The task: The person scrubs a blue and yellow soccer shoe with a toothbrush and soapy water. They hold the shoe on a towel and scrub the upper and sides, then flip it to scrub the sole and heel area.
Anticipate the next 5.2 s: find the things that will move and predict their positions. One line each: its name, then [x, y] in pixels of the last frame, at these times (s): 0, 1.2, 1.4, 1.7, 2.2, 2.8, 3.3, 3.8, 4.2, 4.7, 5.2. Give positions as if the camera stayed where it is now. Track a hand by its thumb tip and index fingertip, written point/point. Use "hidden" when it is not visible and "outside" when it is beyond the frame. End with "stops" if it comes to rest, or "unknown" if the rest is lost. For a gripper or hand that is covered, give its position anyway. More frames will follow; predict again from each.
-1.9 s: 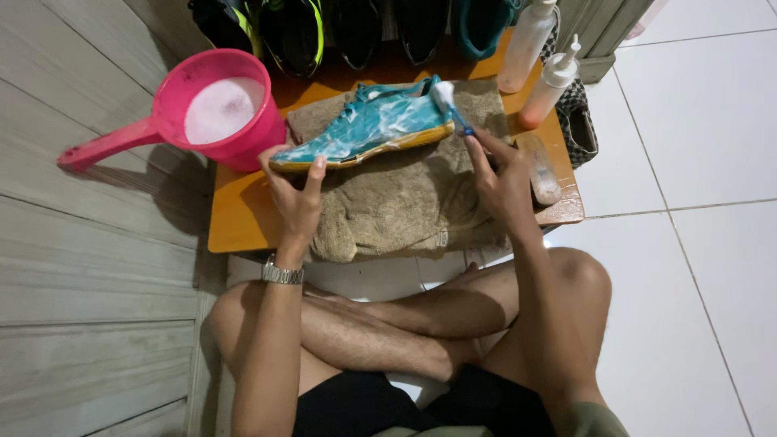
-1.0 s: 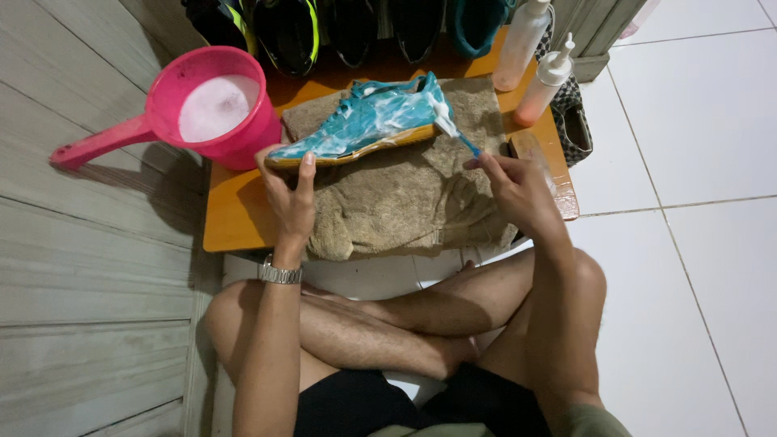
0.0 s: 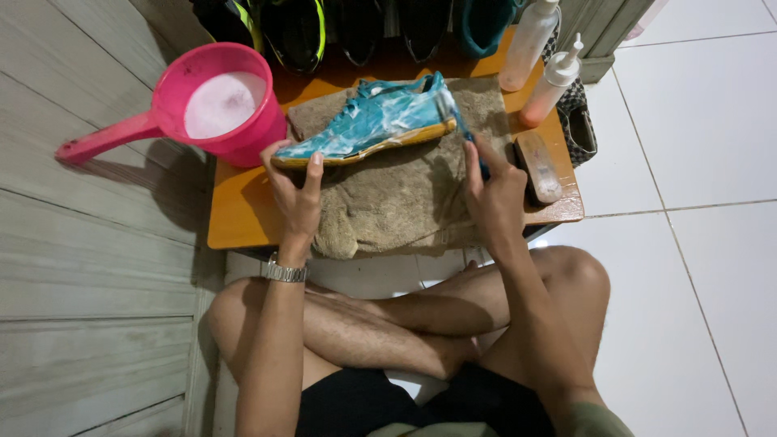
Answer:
blue toothbrush: [465, 130] [471, 125] [460, 133] [455, 141] [448, 147] [444, 148] [389, 161] [332, 168] [392, 156] [441, 143] [438, 149]
left hand: [323, 155]/[293, 142] [322, 154]/[294, 142] [323, 153]/[296, 142] [319, 153]/[294, 144] [304, 150]/[297, 146] [294, 151]/[301, 142] [291, 156]/[301, 139] [288, 156]/[295, 135] [294, 157]/[301, 140] [300, 148]/[306, 144] [305, 155]/[307, 144]
right hand: [467, 144]/[465, 136] [477, 139]/[464, 132] [467, 148]/[458, 140] [462, 152]/[455, 148] [454, 163]/[450, 153] [445, 170]/[445, 152] [387, 186]/[390, 170] [340, 185]/[339, 168] [404, 173]/[401, 157] [441, 162]/[440, 147] [438, 168]/[438, 154]

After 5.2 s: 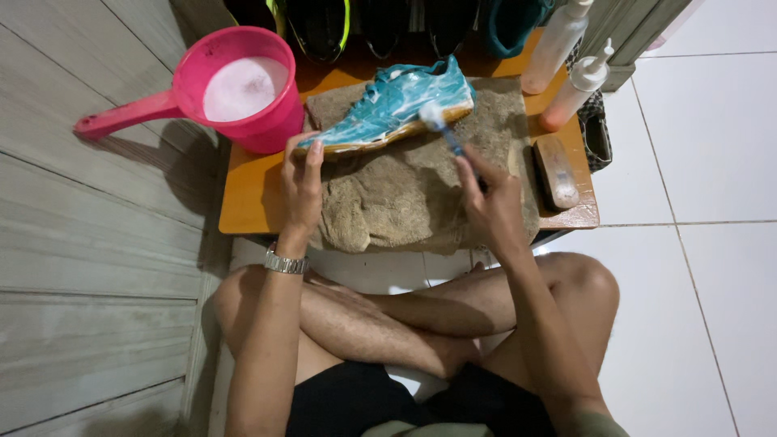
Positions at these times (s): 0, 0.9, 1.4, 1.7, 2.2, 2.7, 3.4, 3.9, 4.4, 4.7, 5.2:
blue and yellow soccer shoe: [395, 109] [398, 118] [398, 115] [394, 114] [383, 116] [377, 112] [385, 116] [394, 114] stops
blue toothbrush: [454, 144] [420, 137] [422, 150] [427, 125] [271, 71] [273, 72] [365, 96] [432, 126] [425, 135] [415, 155] [400, 148]
right hand: [454, 164]/[453, 150] [430, 161]/[425, 140] [425, 168]/[421, 158] [426, 144]/[427, 138] [272, 76]/[272, 69] [274, 70]/[294, 78] [371, 113]/[366, 97] [439, 145]/[432, 126] [426, 154]/[422, 139] [416, 178]/[419, 157] [403, 166]/[404, 142]

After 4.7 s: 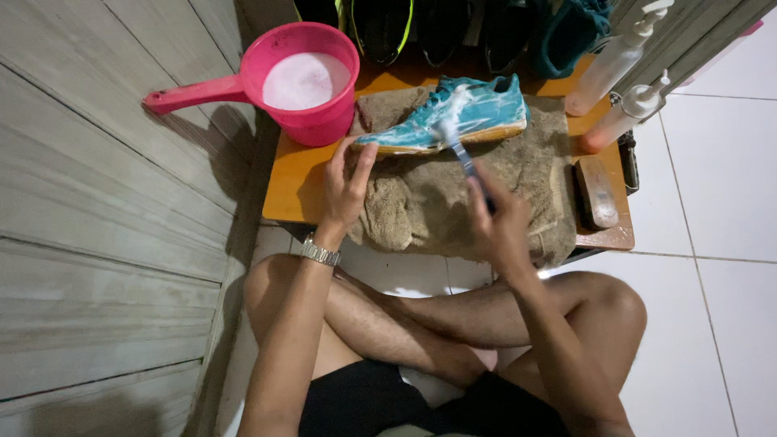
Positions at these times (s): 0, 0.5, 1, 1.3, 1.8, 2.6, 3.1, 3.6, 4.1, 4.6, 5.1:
blue toothbrush: [466, 163] [453, 154] [422, 159] [415, 166] [456, 158] [490, 142] [483, 148] [486, 146] [478, 148] [486, 156] [461, 159]
right hand: [466, 185]/[469, 165] [455, 172]/[457, 149] [427, 176]/[423, 158] [422, 188]/[417, 168] [459, 177]/[453, 161] [495, 162]/[488, 143] [486, 158]/[481, 146] [485, 161]/[480, 145] [481, 164]/[479, 148] [484, 174]/[482, 159] [462, 178]/[458, 168]

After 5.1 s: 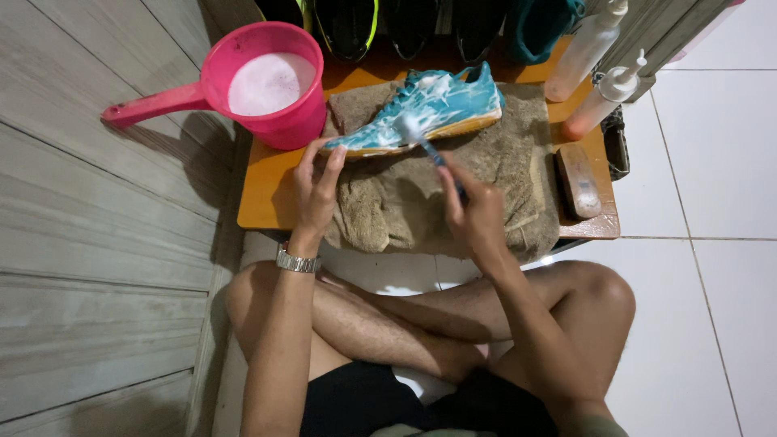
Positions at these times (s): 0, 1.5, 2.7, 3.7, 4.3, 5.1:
blue toothbrush: [435, 157] [508, 130] [503, 121] [503, 142] stops
left hand: [344, 148]/[344, 140] [346, 149]/[346, 139] [343, 155]/[344, 145] [370, 129]/[334, 114] [359, 141]/[335, 120] [358, 133]/[342, 121]
right hand: [437, 176]/[433, 165] [503, 144]/[501, 129] [511, 130]/[494, 141] [501, 151]/[493, 151] [494, 148]/[488, 145] [500, 150]/[495, 158]

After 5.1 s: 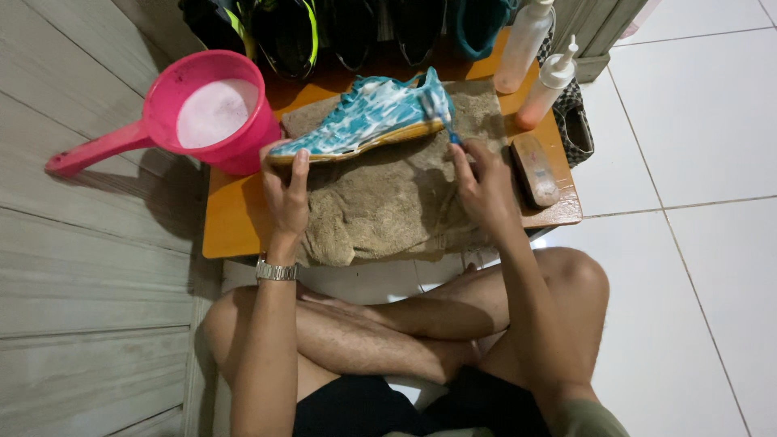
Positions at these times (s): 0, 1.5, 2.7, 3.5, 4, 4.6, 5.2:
blue toothbrush: [452, 135] [452, 146] [413, 151] [435, 149] [453, 142] [435, 158] [427, 160]
right hand: [452, 148]/[450, 157] [442, 162]/[445, 171] [411, 168]/[411, 158] [432, 162]/[430, 165] [448, 156]/[446, 155] [431, 176]/[435, 184] [418, 178]/[428, 187]

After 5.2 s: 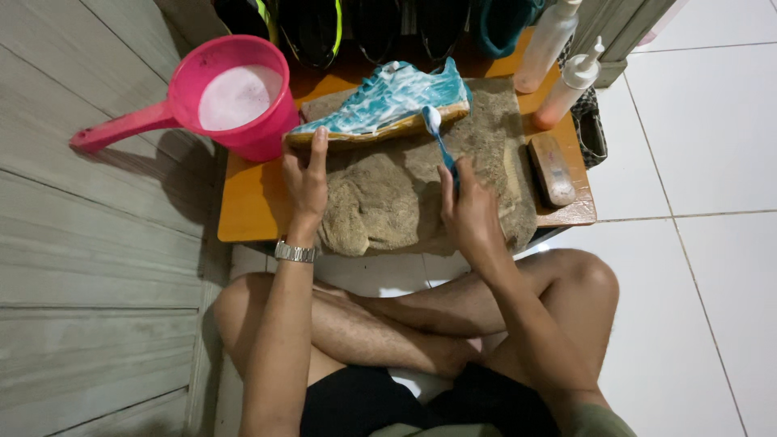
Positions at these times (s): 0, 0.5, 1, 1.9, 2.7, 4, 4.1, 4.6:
blue toothbrush: [446, 154] [455, 149] [399, 167] [471, 134] [454, 142] [459, 141] [482, 134] [478, 135]
right hand: [436, 172]/[445, 182] [454, 159]/[451, 154] [406, 184]/[397, 172] [479, 144]/[462, 134] [456, 155]/[449, 142] [461, 157]/[458, 139] [479, 147]/[477, 131] [472, 144]/[470, 128]

